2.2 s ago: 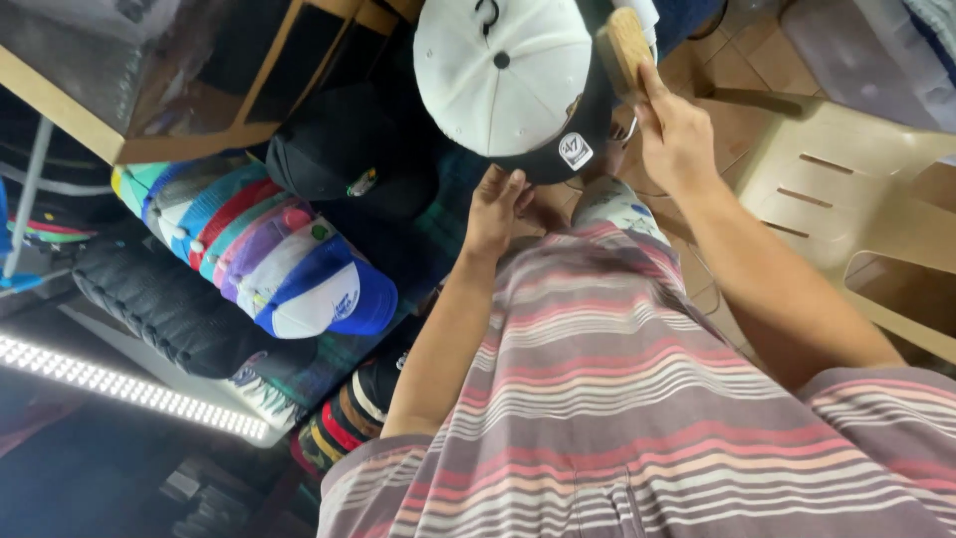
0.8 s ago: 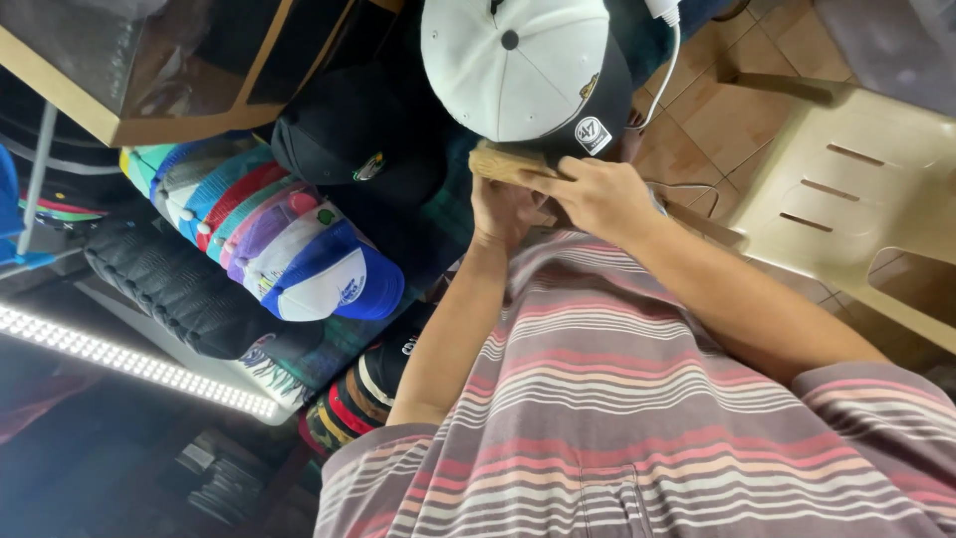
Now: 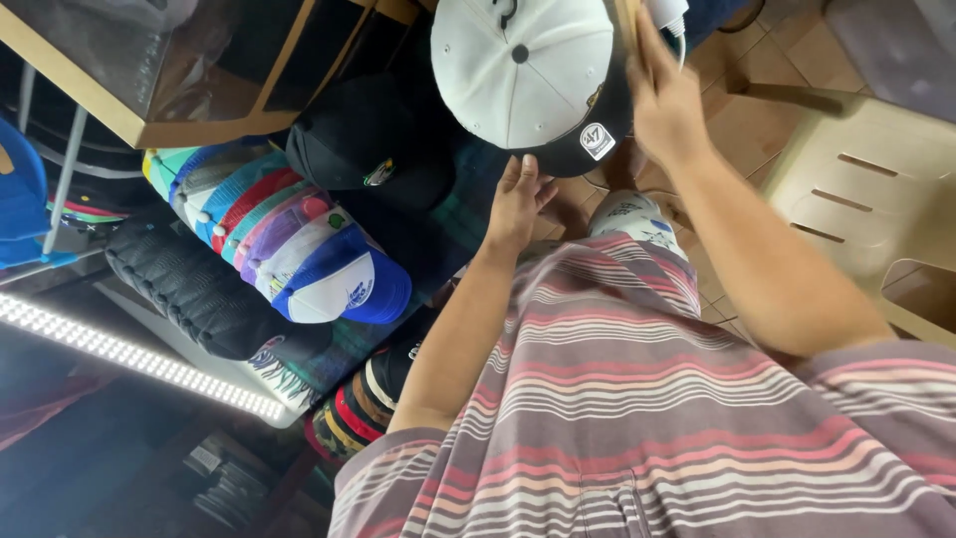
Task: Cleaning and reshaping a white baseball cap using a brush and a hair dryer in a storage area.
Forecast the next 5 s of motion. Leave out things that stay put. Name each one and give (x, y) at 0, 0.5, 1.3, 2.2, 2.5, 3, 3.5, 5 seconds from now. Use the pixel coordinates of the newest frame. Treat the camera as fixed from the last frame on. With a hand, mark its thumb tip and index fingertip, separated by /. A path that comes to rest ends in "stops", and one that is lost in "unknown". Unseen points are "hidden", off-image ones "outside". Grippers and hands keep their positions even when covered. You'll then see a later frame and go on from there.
wooden brush: (632, 37) (637, 42) (480, 109) (838, 64) (547, 161) (739, 112) (577, 170) outside
white baseball cap with black brim: (529, 72) (536, 66) (545, 58) (559, 55) (556, 53) (552, 69) (532, 66) (546, 23)
left hand: (530, 157)/(543, 149) (534, 154)/(546, 145) (537, 151)/(551, 153) (555, 158)/(557, 146) (558, 159)/(559, 145) (552, 162)/(555, 156) (520, 168)/(537, 163) (494, 1)/outside
right hand: (636, 71)/(639, 27) (632, 95)/(649, 45) (560, 86)/(519, 102) (920, 88)/(923, 97) (605, 175)/(554, 170) (771, 157)/(725, 135) (615, 184)/(596, 177) outside

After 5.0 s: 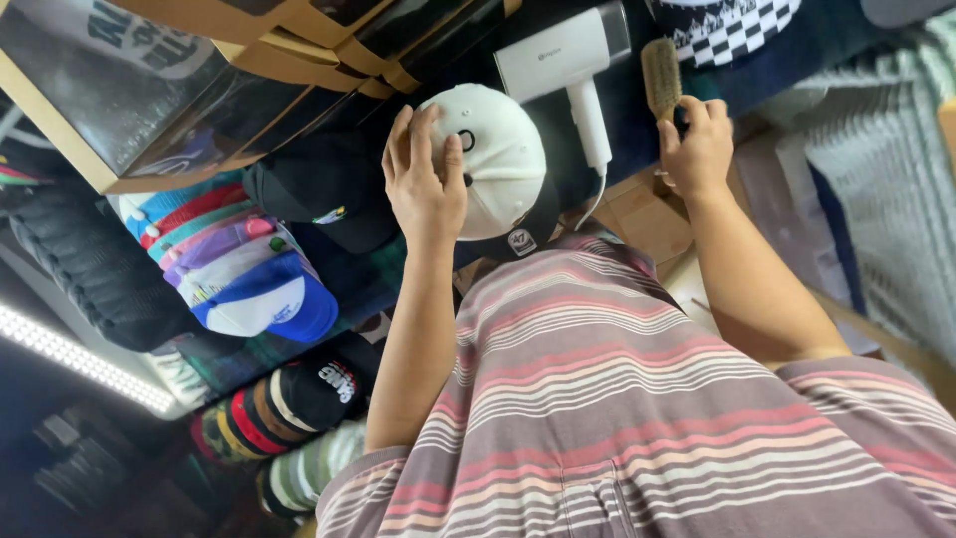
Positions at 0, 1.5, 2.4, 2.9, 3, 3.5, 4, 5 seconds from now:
wooden brush: (663, 90) (684, 121) stops
white handheld dryer/steamer: (568, 60) (573, 10) (568, 14) (621, 95) (614, 69) (610, 205) (571, 266) (503, 286)
white baseball cap with black brim: (490, 167) (489, 159) (484, 159) (480, 159) (481, 160) (464, 185) (461, 193) (466, 174)
left hand: (453, 141)/(434, 111) (414, 149)/(397, 137) (415, 152)/(396, 137) (420, 154)/(396, 135) (424, 159)/(396, 135) (447, 195)/(413, 141) (444, 205)/(412, 141) (448, 237)/(404, 157)
right hand: (668, 119)/(680, 97) (608, 85)/(602, 51) (611, 97)/(609, 49) (638, 174)/(647, 147) (620, 159)/(629, 113) (584, 253)/(606, 239) (541, 295)/(565, 288) (496, 324)/(519, 332)

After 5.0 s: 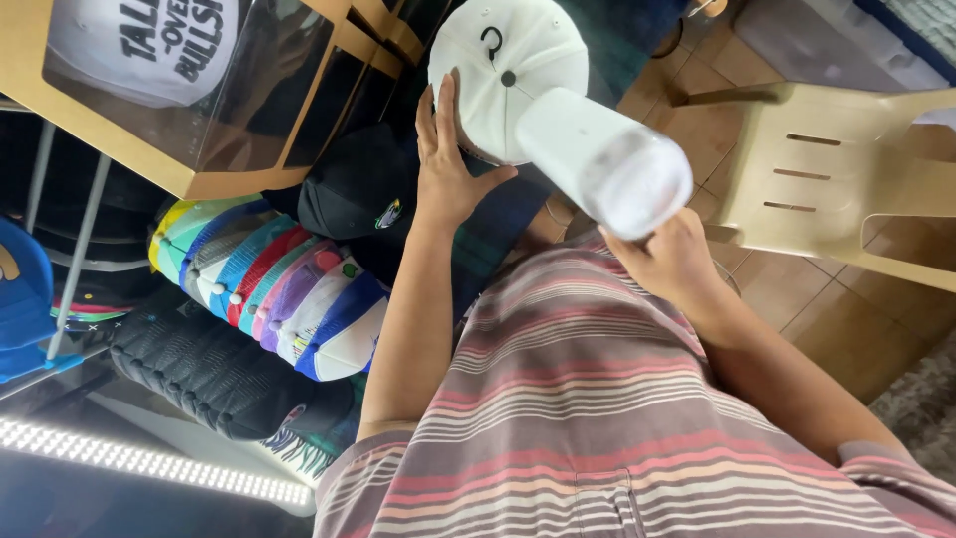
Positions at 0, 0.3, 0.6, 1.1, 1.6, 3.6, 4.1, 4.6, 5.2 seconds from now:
white handheld dryer/steamer: (603, 161) (586, 192) (513, 227) (561, 208) (646, 115) (667, 129) (578, 212) (525, 224) (671, 101)
white baseball cap with black brim: (511, 78) (522, 88) (540, 92) (550, 82) (527, 44) hidden hidden hidden (537, 84)
left hand: (515, 166)/(445, 82) (483, 116)/(464, 61) (543, 53)/(507, 8) (541, 41)/(505, 0) (533, 21)/outside unknown
right hand: (607, 228)/(635, 222) (601, 257)/(608, 219) (554, 247)/(547, 224) (612, 202)/(594, 195) (691, 87)/(673, 85) (644, 166)/(653, 191) (599, 250)/(611, 232) (556, 265)/(560, 232) (662, 134)/(659, 133)

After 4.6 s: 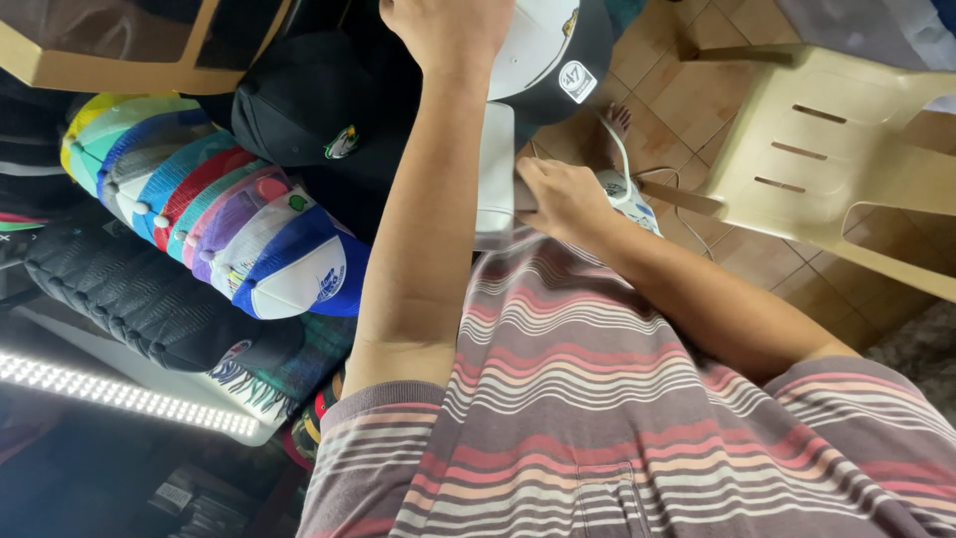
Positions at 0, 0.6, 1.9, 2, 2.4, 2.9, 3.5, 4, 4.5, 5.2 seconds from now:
white handheld dryer/steamer: (497, 172) (671, 40) outside (455, 2) (372, 58) (313, 15) (305, 3) (324, 81) (374, 131) (383, 133)
white baseball cap with black brim: hidden outside (446, 48) (446, 48) (490, 32) (479, 20) (485, 3) outside (490, 2) (484, 12)
right hand: (526, 221)/(534, 185) (656, 79)/(653, 78) outside outside outside outside outside outside outside outside

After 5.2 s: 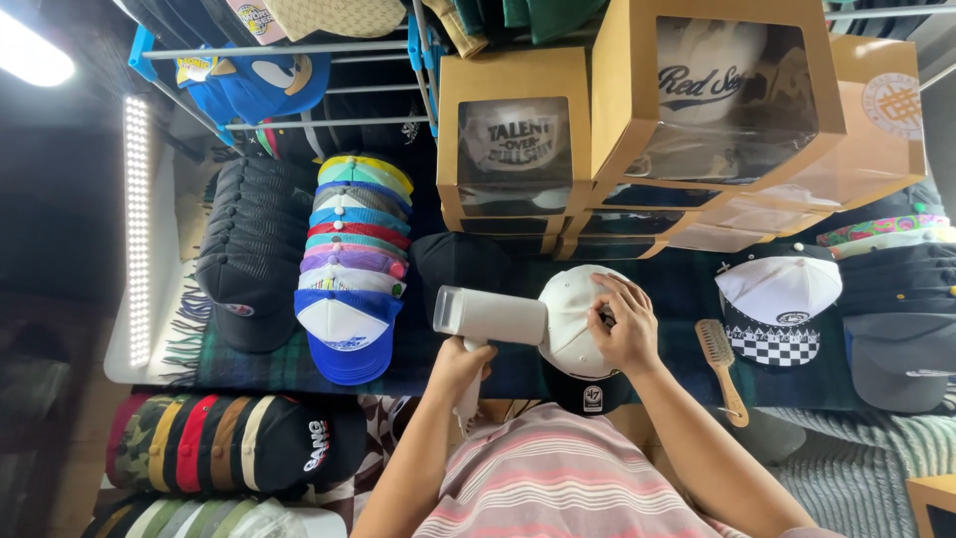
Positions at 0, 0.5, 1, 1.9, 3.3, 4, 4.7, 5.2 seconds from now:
white handheld dryer/steamer: (488, 317) (488, 327) (487, 335) (497, 300) (671, 266) (704, 276) (602, 253) (526, 252)
white baseball cap with black brim: (589, 329) (592, 329) (593, 330) (590, 334) (611, 347) (581, 313) (613, 346) (588, 333)
left hand: (492, 354)/(484, 351) (501, 363)/(494, 363) (499, 370)/(492, 369) (502, 334)/(491, 332) (650, 305)/(626, 256) (666, 285)/(666, 264) (606, 299)/(567, 259) (539, 295)/(501, 268)
right hand: (590, 310)/(597, 311) (592, 310)/(598, 310) (591, 312)/(598, 311) (595, 310)/(599, 310) (614, 368)/(612, 326) (616, 366)/(610, 343) (639, 383)/(621, 326) (619, 288)/(609, 282)

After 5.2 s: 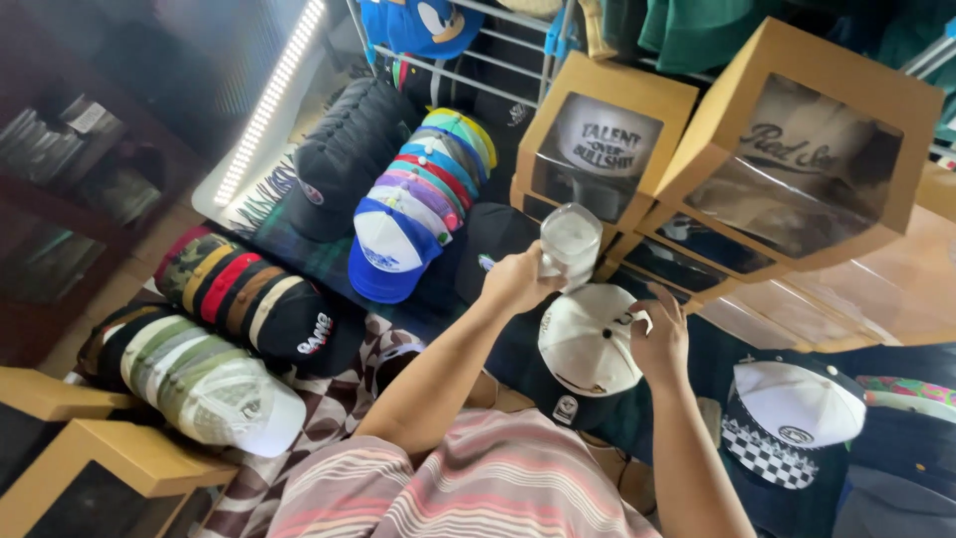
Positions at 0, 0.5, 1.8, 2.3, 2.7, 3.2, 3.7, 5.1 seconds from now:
white handheld dryer/steamer: (569, 244) (530, 258) (497, 360) (515, 390) (516, 380) (634, 370) (719, 368) (604, 271)
white baseball cap with black brim: (590, 347) (588, 342) (599, 347) (606, 344) (620, 351) (623, 331) (627, 344) (579, 319)
left hand: (563, 283)/(541, 249) (531, 281)/(520, 281) (511, 392)/(500, 394) (528, 428)/(515, 424) (532, 421)/(513, 414) (635, 421)/(612, 378) (616, 352)/(620, 330) (586, 366)/(602, 335)
right hand: (638, 323)/(631, 314) (627, 304)/(631, 302) (596, 310)/(598, 308) (606, 310)/(607, 314) (641, 336)/(635, 337) (636, 431)/(648, 371) (689, 387)/(691, 400) (589, 301)/(614, 284)

